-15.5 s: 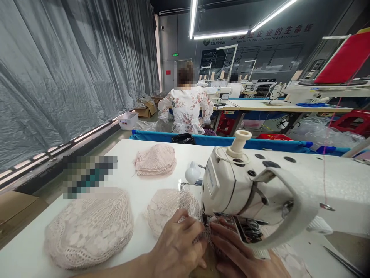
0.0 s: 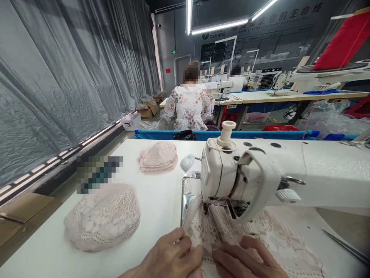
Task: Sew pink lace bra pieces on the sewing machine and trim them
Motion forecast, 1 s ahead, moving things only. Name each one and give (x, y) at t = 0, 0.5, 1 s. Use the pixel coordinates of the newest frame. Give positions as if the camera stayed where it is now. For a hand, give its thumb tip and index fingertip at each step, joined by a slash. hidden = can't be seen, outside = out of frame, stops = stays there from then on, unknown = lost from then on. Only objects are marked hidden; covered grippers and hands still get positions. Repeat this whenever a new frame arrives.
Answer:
pink lace bra piece: (207, 234) (208, 230) (202, 211)
left hand: (198, 253)/(195, 268) (207, 246)/(201, 258) (217, 257)/(205, 238)

